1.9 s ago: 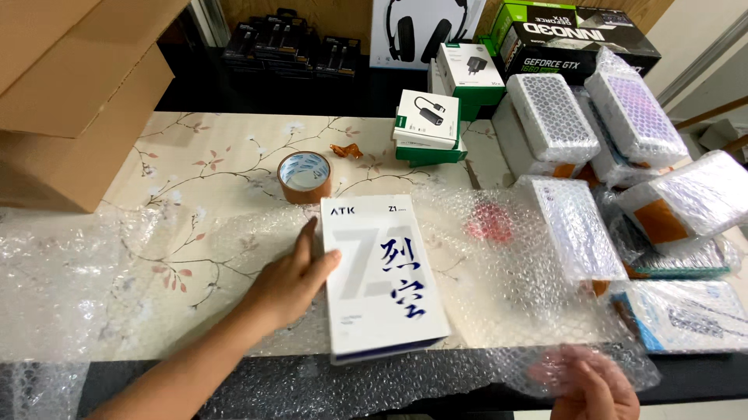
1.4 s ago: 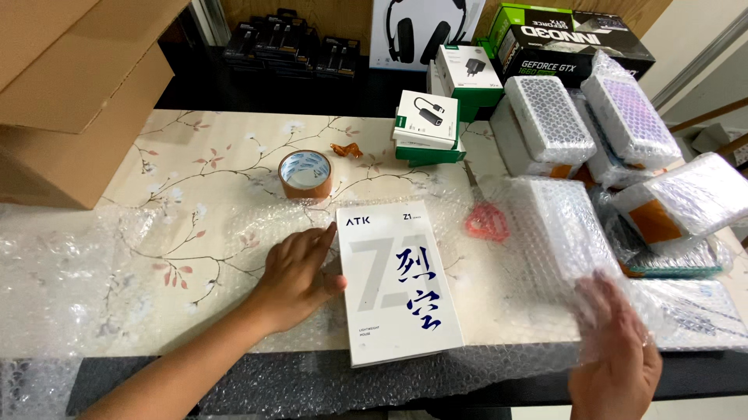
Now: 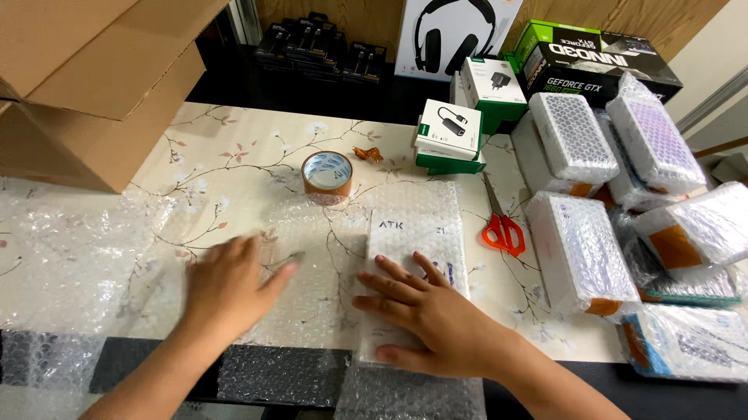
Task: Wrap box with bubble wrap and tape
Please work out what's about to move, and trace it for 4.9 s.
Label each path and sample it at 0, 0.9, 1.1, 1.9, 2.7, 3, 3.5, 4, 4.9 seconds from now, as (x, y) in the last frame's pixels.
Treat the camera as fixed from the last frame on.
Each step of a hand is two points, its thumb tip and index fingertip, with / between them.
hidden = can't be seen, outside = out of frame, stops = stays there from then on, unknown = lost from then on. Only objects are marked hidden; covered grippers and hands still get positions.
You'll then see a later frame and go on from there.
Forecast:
white ATK product box: (415, 280) (422, 285) (430, 285) (430, 287) (422, 284) (413, 296) (420, 281) (403, 284) (395, 270)
clear bubble wrap sheet: (392, 292) (414, 298) (421, 299) (417, 302) (409, 301) (399, 289) (409, 283) (404, 280) (400, 265)
left hand: (298, 269)/(273, 245) (389, 260)/(385, 202) (402, 263)/(400, 202) (385, 270)/(404, 189) (416, 290)/(454, 212) (394, 283)/(457, 219) (405, 206)/(397, 218) (395, 180)/(392, 193) (418, 188)/(417, 197)
right hand: (377, 352)/(352, 300) (375, 366)/(367, 314) (381, 367)/(385, 320) (373, 356)/(372, 330) (501, 264)/(499, 243) (491, 243)/(508, 216) (470, 229)/(480, 215) (391, 358)/(378, 260) (396, 247)/(406, 239)

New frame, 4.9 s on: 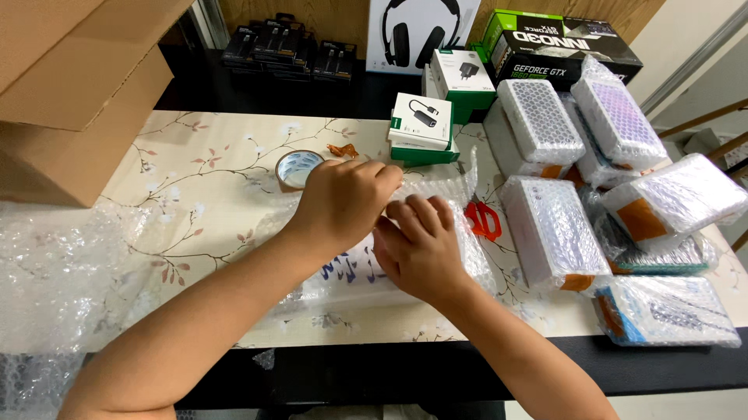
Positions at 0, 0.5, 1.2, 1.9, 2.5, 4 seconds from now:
white ATK product box: (368, 262) (372, 260) (394, 252) (394, 254) (394, 250) (374, 250)
clear bubble wrap sheet: (372, 257) (372, 253) (393, 247) (393, 248) (392, 246) (378, 250)
left hand: (384, 180)/(384, 189) (381, 185)/(381, 190) (386, 215)/(388, 215) (379, 218)/(385, 219) (380, 249)/(388, 241) (427, 298)/(396, 238)
right hand: (366, 239)/(376, 230) (378, 238)/(376, 221) (463, 210)/(473, 196) (461, 216)/(469, 204) (456, 210)/(461, 167) (390, 213)/(388, 212)

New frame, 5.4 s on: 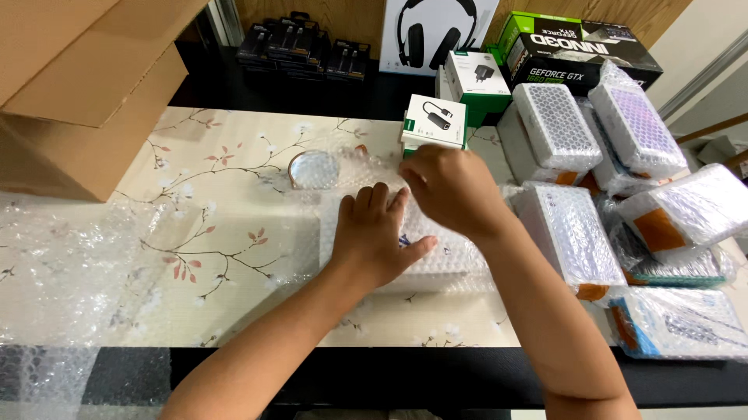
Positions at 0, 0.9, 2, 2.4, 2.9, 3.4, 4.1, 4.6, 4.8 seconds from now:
white ATK product box: (392, 239) (388, 253) (386, 245) (390, 245) (404, 244) (395, 267) (407, 258) (408, 250) (408, 246)
clear bubble wrap sheet: (392, 231) (392, 246) (387, 243) (395, 243) (406, 242) (402, 271) (412, 270) (413, 262) (413, 259)
left hand: (432, 243)/(403, 196) (351, 239)/(378, 213) (286, 213)/(308, 177) (351, 222)/(363, 191) (405, 301)/(398, 230) (360, 316)/(383, 252) (350, 260)/(405, 235) (347, 202)/(313, 134) (344, 190)/(304, 130)
right hand: (410, 173)/(404, 173) (397, 242)/(392, 237) (395, 241)/(389, 239) (397, 245)/(389, 236) (464, 273)/(462, 240) (456, 244)/(452, 216) (448, 301)/(441, 265) (419, 273)/(407, 266) (409, 269)/(402, 266)

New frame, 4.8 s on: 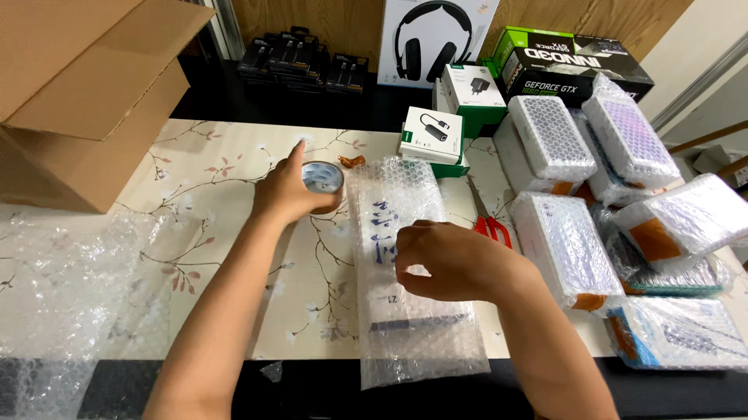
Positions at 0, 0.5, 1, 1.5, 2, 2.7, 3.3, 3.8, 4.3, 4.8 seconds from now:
white ATK product box: (404, 259) (442, 279) stops
clear bubble wrap sheet: (409, 273) (447, 287) stops
roll of brown packing tape: (320, 184) (334, 178) (394, 208) (397, 190) (410, 187) (413, 198) (410, 223) (402, 224) (405, 223) (381, 189)
left hand: (342, 203)/(301, 144) (316, 165)/(334, 151) (383, 180)/(388, 179) (397, 191)/(390, 143) (417, 247)/(402, 142) (427, 225)/(421, 174) (433, 284)/(400, 218) (430, 289)/(404, 239) (426, 294)/(402, 244) (423, 254)/(357, 229)
right hand: (405, 282)/(398, 278) (434, 225)/(420, 212) (409, 242)/(415, 151) (399, 232)/(415, 183) (430, 228)/(442, 211) (442, 226)/(450, 177) (450, 251)/(419, 217) (445, 258)/(429, 244) (444, 256)/(429, 247) (434, 231)/(439, 199)

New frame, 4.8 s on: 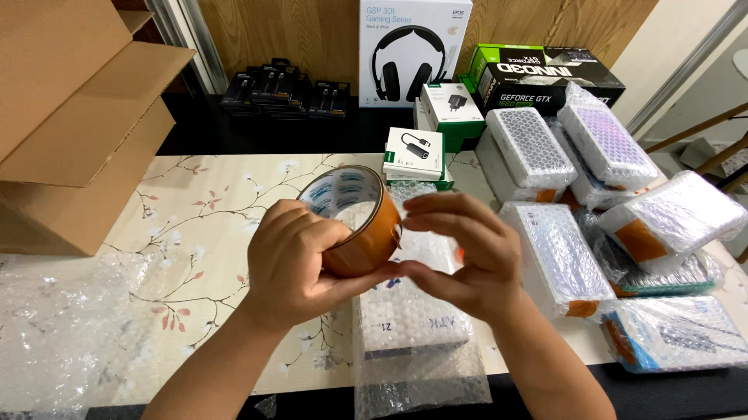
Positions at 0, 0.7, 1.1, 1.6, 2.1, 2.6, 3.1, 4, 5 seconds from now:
roll of brown packing tape: (352, 219) (367, 247) (372, 250) (372, 253) (372, 257) (373, 257) (375, 257) (383, 261) (379, 249)
left hand: (402, 279)/(335, 258) (398, 311)/(366, 265) (399, 316)/(372, 271) (391, 316)/(376, 255) (396, 319)/(378, 263) (394, 323)/(378, 262) (395, 322)/(379, 265) (404, 320)/(389, 269) (399, 314)/(380, 253)
right hand: (405, 258)/(409, 225) (411, 279)/(393, 232) (413, 273)/(400, 271) (419, 250)/(401, 257) (412, 276)/(398, 269) (417, 278)/(399, 271) (419, 274)/(399, 271) (426, 275)/(408, 277) (427, 240)/(398, 239)

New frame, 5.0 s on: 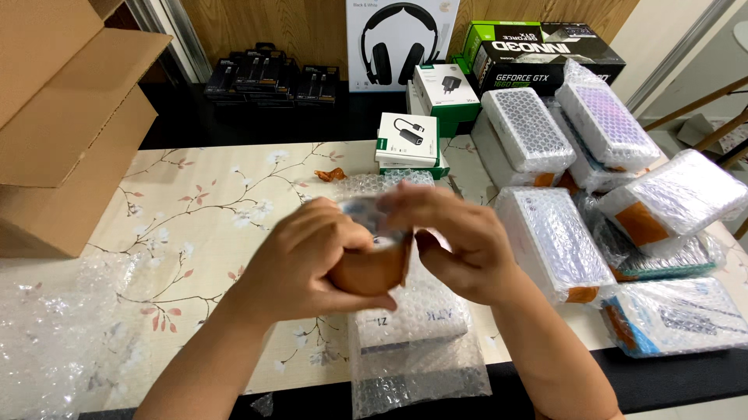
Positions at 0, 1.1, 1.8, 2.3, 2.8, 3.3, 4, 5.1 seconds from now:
roll of brown packing tape: (369, 246) (358, 218) (355, 215) (354, 215) (362, 212) (371, 229) (369, 148) (310, 121)
left hand: (392, 314)/(370, 251) (401, 275)/(340, 249) (393, 265)/(342, 225) (400, 261)/(351, 217) (363, 258)/(339, 232) (362, 270)/(339, 222) (348, 144)/(377, 138) (299, 118)/(317, 112)
right hand: (420, 235)/(389, 236) (425, 222)/(415, 213) (418, 214)/(415, 203) (400, 220)/(397, 194) (453, 188)/(452, 180) (459, 192)/(457, 184) (438, 231)/(428, 234) (452, 226)/(468, 226)

